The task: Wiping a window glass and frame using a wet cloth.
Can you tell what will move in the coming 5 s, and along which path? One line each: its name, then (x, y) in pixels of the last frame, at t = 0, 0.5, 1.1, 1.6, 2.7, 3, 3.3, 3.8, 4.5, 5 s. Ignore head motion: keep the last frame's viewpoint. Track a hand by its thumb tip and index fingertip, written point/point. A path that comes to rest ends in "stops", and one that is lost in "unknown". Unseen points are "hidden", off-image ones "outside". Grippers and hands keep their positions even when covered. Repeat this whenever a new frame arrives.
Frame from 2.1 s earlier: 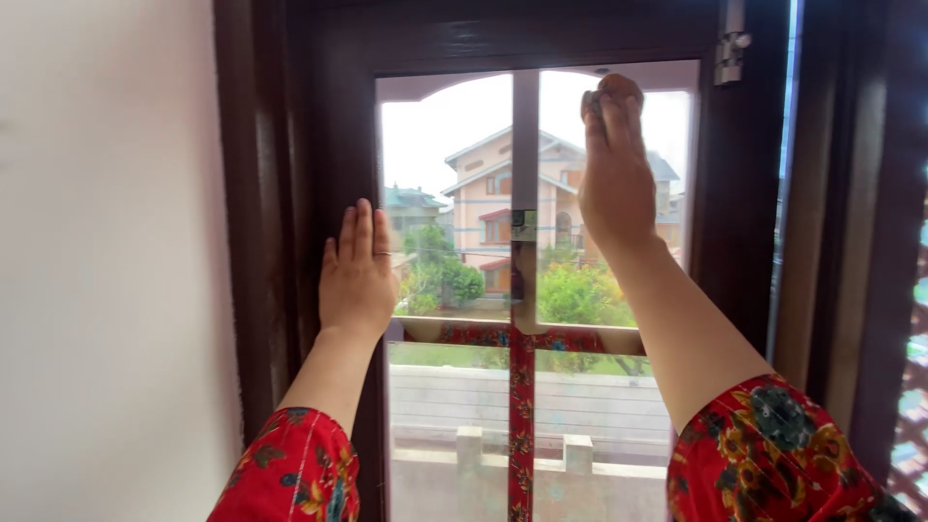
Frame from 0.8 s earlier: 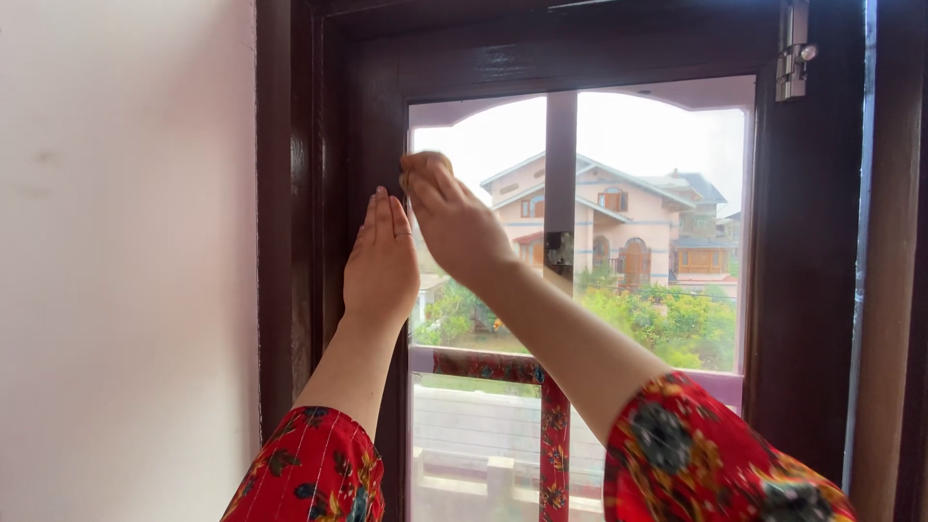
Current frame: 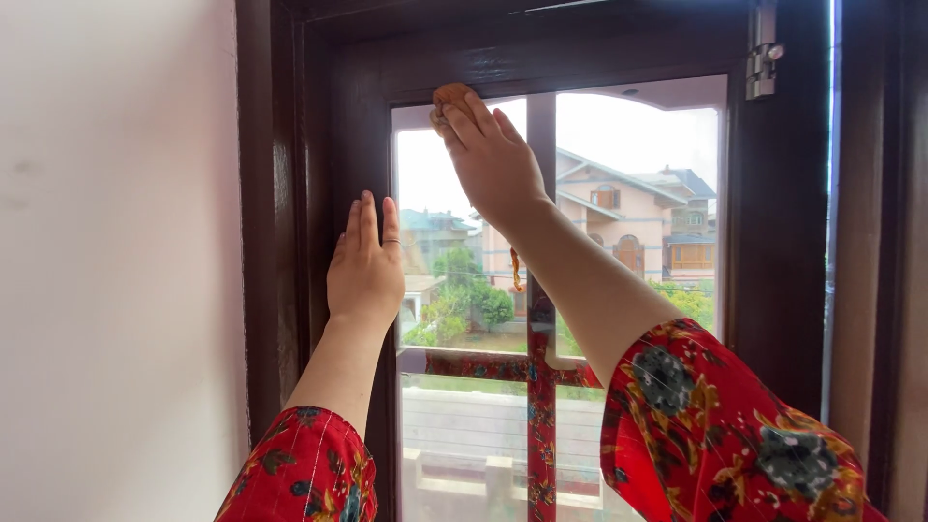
yellow-brown cloth: (451, 103) (594, 92) (697, 144) (685, 169) (837, 358) (822, 321) (821, 290) (811, 257) (842, 205) (818, 146)
dark wooden window sash with glass panes: (541, 442) (541, 442) (541, 442) (558, 445) (549, 416) (586, 438) (586, 451) (574, 451) (571, 462) (564, 466)
left hand: (379, 245)/(386, 197) (380, 244)/(383, 197) (397, 244)/(388, 196) (401, 243)/(400, 195) (708, 450)/(706, 441) (797, 475)/(787, 472) (827, 502)/(828, 501) outside (779, 463)/(816, 511) (750, 411)/(794, 495)
right hand: (462, 155)/(444, 120) (603, 149)/(580, 108) (663, 203)/(672, 155) (671, 223)/(660, 175) (842, 410)/(832, 374) (846, 380)/(817, 342) (844, 348)/(813, 308) (836, 312)/(803, 275) (862, 261)/(827, 222) (834, 216)/(812, 163)

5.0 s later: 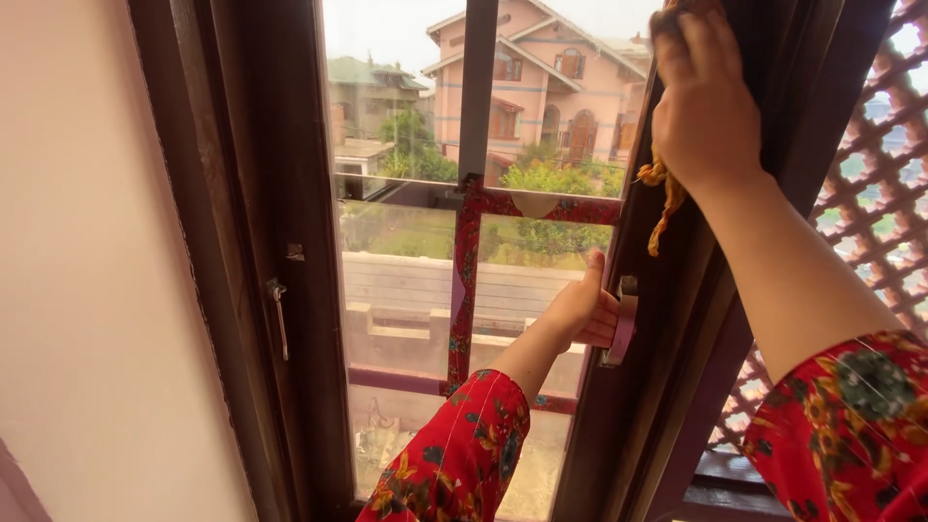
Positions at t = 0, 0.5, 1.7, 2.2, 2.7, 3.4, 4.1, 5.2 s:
yellow-brown cloth: (676, 20) (677, 20) hidden hidden hidden outside outside outside
dark wooden window sash with glass panes: (463, 297) (459, 291) (453, 283) (447, 277) (469, 320) stops
left hand: (599, 253)/(617, 310) (611, 257)/(617, 304) (598, 220)/(607, 287) (589, 231)/(604, 290) (612, 269)/(596, 299) (612, 383)/(620, 365) (585, 450)/(585, 456) (609, 389)/(609, 375)
right hand: (676, 90)/(668, 38) (651, 98)/(645, 44) unknown

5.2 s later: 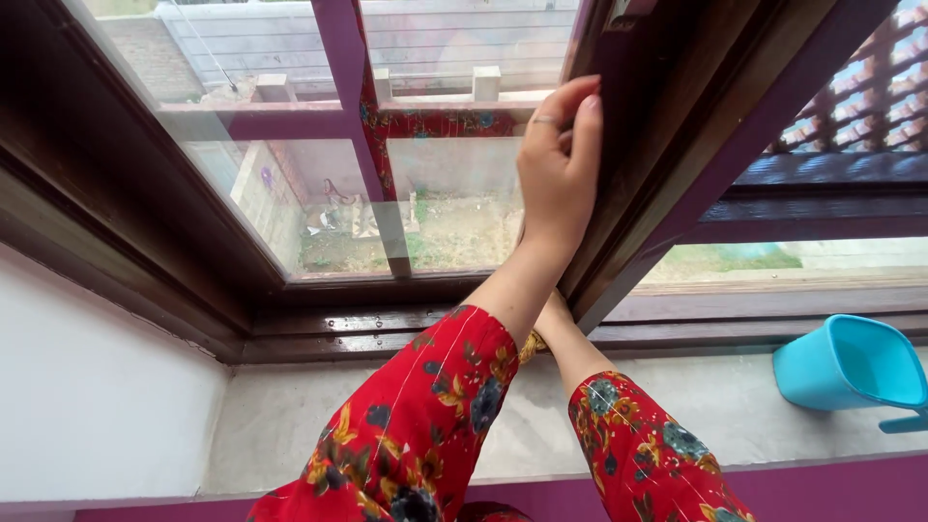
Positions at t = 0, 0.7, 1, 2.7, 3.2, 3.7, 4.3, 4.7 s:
yellow-brown cloth: (531, 345) (527, 342) (532, 331) outside outside outside (783, 2) (688, 256)
left hand: (591, 102)/(591, 81) (643, 24)/(647, 14) (625, 11)/outside outside outside outside outside (661, 16)/outside
right hand: (502, 284)/(516, 276) (511, 288)/(525, 284) (516, 281)/(537, 282) outside outside outside outside (674, 147)/(678, 99)

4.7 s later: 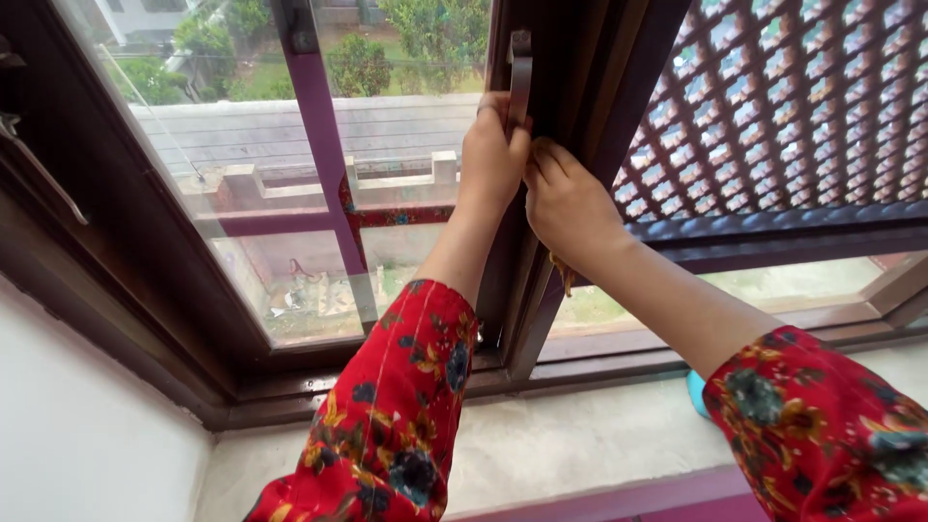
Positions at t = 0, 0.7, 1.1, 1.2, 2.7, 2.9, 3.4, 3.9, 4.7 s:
yellow-brown cloth: (563, 267) (543, 287) (550, 304) (526, 226) (533, 309) (525, 328) (528, 339) (498, 370) (402, 361)
left hand: (521, 122)/(511, 100) (516, 142)/(502, 92) (512, 201)/(504, 160) (508, 252)/(509, 231) (535, 336)/(528, 310) (524, 344)/(523, 330) (535, 346)/(528, 336) (496, 385)/(487, 374) (383, 401)/(380, 372)
right hand: (540, 198)/(537, 169) (528, 246)/(531, 222) (538, 266)/(535, 243) (540, 275)/(536, 250) (563, 340)/(560, 321) (543, 353)/(538, 332) (561, 359)/(554, 346) (510, 380)/(510, 376) (412, 386)/(389, 369)

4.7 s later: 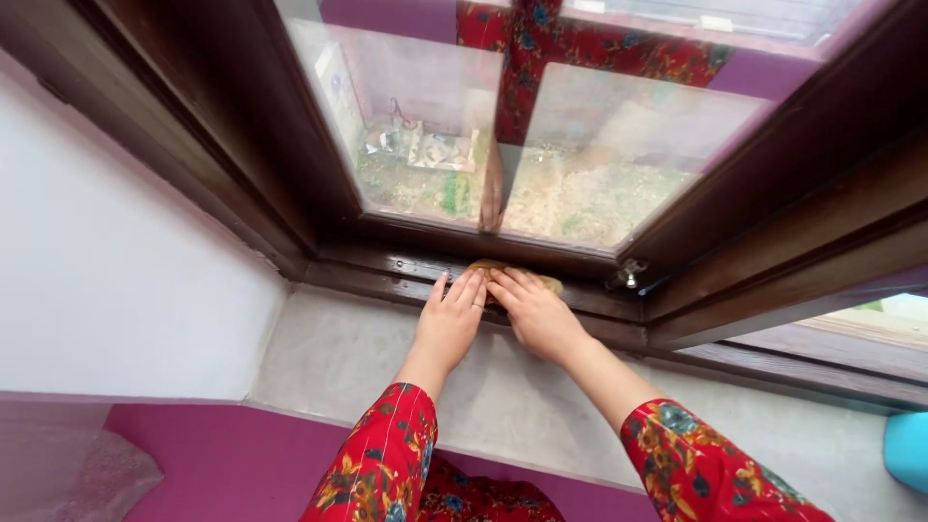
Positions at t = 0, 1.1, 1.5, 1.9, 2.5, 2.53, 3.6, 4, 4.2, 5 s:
yellow-brown cloth: (510, 280) (340, 244) (333, 256) (329, 233) (388, 255) (397, 256) (626, 335) (620, 329) (630, 336) (602, 354)
left hand: (473, 312)/(480, 279) (329, 274)/(329, 251) (332, 279)/(324, 259) (329, 261)/(328, 237) (394, 293)/(394, 260) (402, 295)/(403, 263) (616, 378)/(632, 339) (609, 361)/(623, 329) (609, 373)/(631, 340) (578, 388)/(601, 350)
right hand: (513, 313)/(493, 283) (362, 278)/(343, 257) (339, 253)/(329, 231) (345, 267)/(326, 233) (409, 288)/(399, 257) (417, 291)/(408, 260) (618, 384)/(637, 337) (615, 361)/(635, 327) (623, 374)/(644, 336) (605, 389)/(609, 356)

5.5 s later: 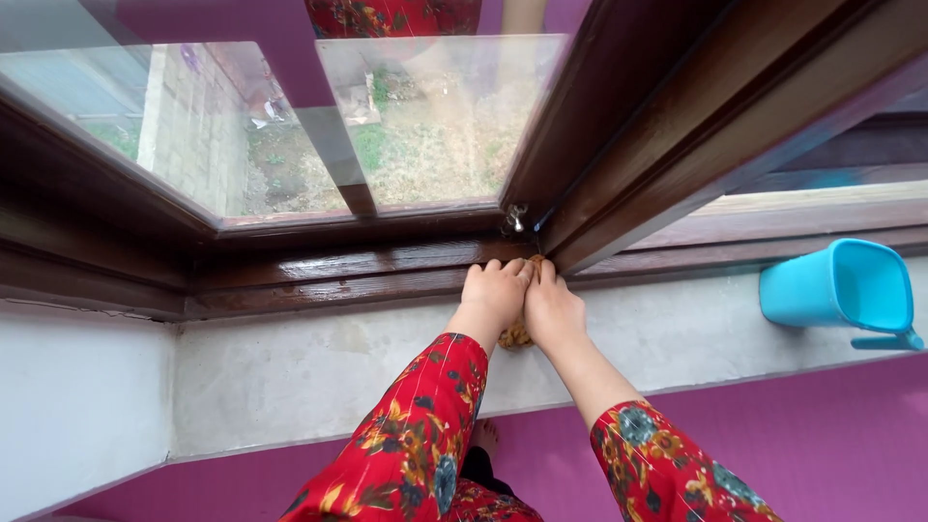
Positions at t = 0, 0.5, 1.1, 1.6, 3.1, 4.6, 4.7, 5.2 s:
yellow-brown cloth: (525, 297) (496, 287) (375, 269) (294, 257) (209, 314) (212, 316) (216, 313) (260, 291)
left hand: (513, 294)/(528, 262) (474, 298)/(492, 257) (353, 307)/(365, 268) (271, 304)/(283, 261) (187, 317)/(202, 311) (193, 312)/(168, 280) (190, 311)/(168, 274) (298, 295)/(279, 259)
right hand: (534, 293)/(537, 262) (504, 301)/(498, 259) (383, 307)/(375, 264) (306, 296)/(293, 254) (188, 303)/(184, 291) (194, 276)/(193, 266) (202, 277)/(196, 262) (306, 283)/(287, 252)

